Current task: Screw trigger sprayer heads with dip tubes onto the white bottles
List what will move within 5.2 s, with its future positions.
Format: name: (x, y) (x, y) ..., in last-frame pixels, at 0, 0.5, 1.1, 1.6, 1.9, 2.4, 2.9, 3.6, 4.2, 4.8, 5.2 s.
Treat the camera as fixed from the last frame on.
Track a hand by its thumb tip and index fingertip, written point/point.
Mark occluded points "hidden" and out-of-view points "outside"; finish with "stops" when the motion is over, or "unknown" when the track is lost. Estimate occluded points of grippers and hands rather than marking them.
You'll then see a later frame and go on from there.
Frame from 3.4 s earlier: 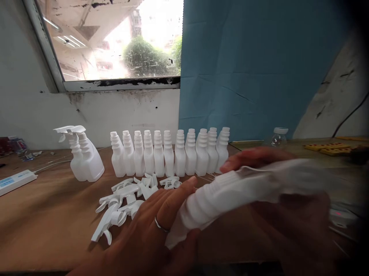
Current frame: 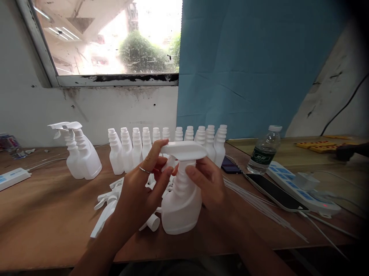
white bottle with trigger sprayer: (182, 195) (182, 197) (184, 195) (184, 196) (185, 195) (188, 197) (182, 176) (93, 152) (95, 155) (98, 155) (98, 155)
white round gasket: hidden hidden hidden hidden hidden hidden hidden (188, 190) (188, 190) (188, 190) (188, 201)
left hand: (167, 171)/(166, 142) (170, 173)/(168, 145) (172, 173)/(171, 147) (170, 169)/(168, 144) (169, 169)/(166, 140) (178, 207)/(180, 196) (159, 203)/(166, 180) (93, 155)/(87, 156) (97, 157)/(91, 161) (134, 193)/(134, 183) (150, 235)/(161, 228)
right hand: (185, 166)/(182, 157) (187, 168)/(185, 156) (182, 165)/(183, 155) (183, 168)/(183, 155) (179, 165)/(181, 154) (174, 177)/(174, 174) (212, 182)/(193, 144) (212, 185)/(209, 181) (206, 191)/(202, 193) (195, 205)/(189, 196) (194, 209)/(191, 212)

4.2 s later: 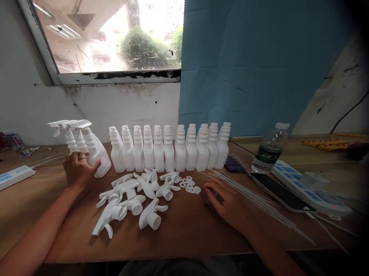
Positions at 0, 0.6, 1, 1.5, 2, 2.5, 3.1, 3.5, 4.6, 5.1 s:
white trigger sprayer head: (150, 215) (150, 215) (156, 220) (172, 214) (169, 217) (174, 218) (173, 218) (175, 220) (179, 220) (179, 221)
thin translucent dip tube: hidden hidden hidden hidden hidden hidden hidden hidden (238, 184) (237, 174)
white round gasket: (190, 189) (190, 189) (190, 200) stops
left hand: (99, 156)/(92, 159) (135, 191)/(135, 181) (151, 233)/(163, 226) (166, 221)/(173, 204) (166, 224)/(175, 199) (167, 225)/(171, 220) (169, 227)/(176, 221) (169, 228)/(173, 223) (170, 228)/(172, 221) (168, 229)/(173, 207)
right hand: (208, 190)/(204, 192) (197, 204)/(191, 195) (195, 208)/(192, 211) (200, 200)/(196, 205) (181, 219)/(168, 213) (180, 225)/(173, 216) (180, 224)/(171, 219) (181, 230)/(167, 212) (246, 188)/(244, 192) (233, 180)/(235, 168)

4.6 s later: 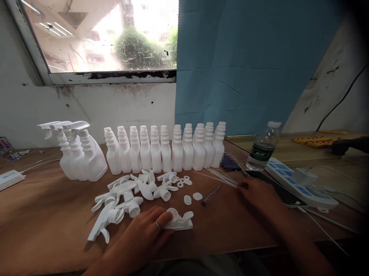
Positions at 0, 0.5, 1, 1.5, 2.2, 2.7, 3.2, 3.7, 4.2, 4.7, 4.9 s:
white ribbed-neck bottle: (112, 152) (112, 152) (112, 152) (112, 152) (112, 152) (112, 152) (112, 152) (112, 153) (111, 152) (131, 157) (137, 162)
white trigger sprayer head: (178, 221) (178, 221) (177, 222) (177, 222) (176, 222) (175, 222) (173, 211) (231, 167) (242, 167) (270, 170) (267, 169)
thin translucent dip tube: (234, 182) (233, 173) (200, 194) (195, 172) (195, 180) (169, 204) (133, 178) (192, 151) (205, 162) (221, 168) (220, 168)
left hand: (168, 229)/(171, 222) (167, 230)/(171, 208) (167, 232)/(175, 210) (165, 233)/(176, 210) (165, 233)/(174, 209) (170, 228)/(178, 214) (164, 223)/(164, 202) (116, 140)/(104, 127) (116, 150)/(101, 133) (128, 162)/(136, 147) (133, 166)/(143, 153)
right hand: (242, 185)/(239, 190) (229, 179)/(231, 167) (196, 199)/(198, 206) (175, 197)/(174, 206) (173, 210)/(173, 216) (173, 212)/(179, 222) (177, 224)/(176, 209) (229, 169)/(232, 165) (241, 169)/(248, 170) (278, 171)/(282, 171) (274, 171)/(279, 170)

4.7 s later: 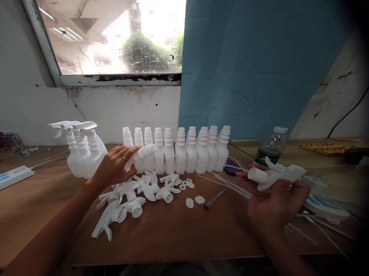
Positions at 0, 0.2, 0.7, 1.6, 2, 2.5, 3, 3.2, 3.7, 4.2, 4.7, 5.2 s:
white ribbed-neck bottle: (135, 158) (140, 162) (176, 195) (178, 197) (178, 200) (170, 202) (170, 204) (170, 205) (171, 206) (170, 207) (167, 208) (168, 210)
white trigger sprayer head: (275, 176) (272, 175) (242, 166) (178, 148) (179, 146) (174, 147) (171, 151) (172, 151) stops
left hand: (132, 162)/(140, 148) (137, 166)/(147, 154) (162, 203)/(183, 184) (165, 186)/(164, 157) (170, 147)/(170, 140) (162, 144)/(163, 143) (158, 148)/(157, 148) (158, 148)/(157, 151) (160, 150)/(156, 152) (157, 148)/(152, 153) stops

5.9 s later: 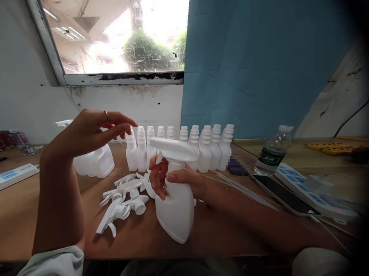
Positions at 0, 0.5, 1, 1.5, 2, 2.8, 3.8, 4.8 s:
white ribbed-neck bottle: (175, 207) (175, 207) (133, 173) (111, 156) stops
white trigger sprayer head: (175, 150) (177, 151) (129, 130) (105, 119) (106, 122) (103, 121) (100, 123) (100, 123)
white trigger sprayer head: hidden hidden (172, 177) (172, 177) (172, 177) (172, 177) (174, 176) (178, 213)
left hand: (129, 130)/(137, 127) (164, 143)/(172, 137) unknown
right hand: (169, 178)/(154, 172) (169, 178)/(168, 192) (191, 161)/(179, 149) (201, 165)/(199, 168) (198, 170)/(198, 173) (197, 173)/(197, 175) (197, 181)/(186, 178) (195, 176)/(193, 178)

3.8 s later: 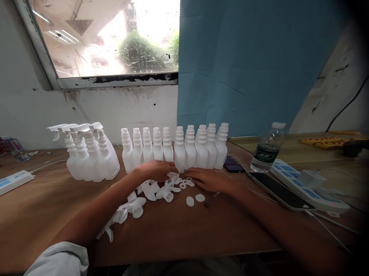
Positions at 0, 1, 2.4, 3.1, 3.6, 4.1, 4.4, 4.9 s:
white trigger sprayer head: (172, 177) (176, 214) (179, 221) stops
thin translucent dip tube: hidden hidden hidden hidden hidden (251, 176) (237, 180) (209, 185)
left hand: (168, 177)/(178, 175) (171, 214)/(181, 200) (172, 233)/(181, 216) (172, 229)/(177, 221) (172, 225)/(175, 218) (172, 225)/(177, 215) (171, 226)/(177, 208) (170, 227)/(178, 208)
right hand: (195, 181)/(183, 178) (192, 176)/(190, 179) (186, 229)/(181, 221) (184, 230)/(178, 221) unknown

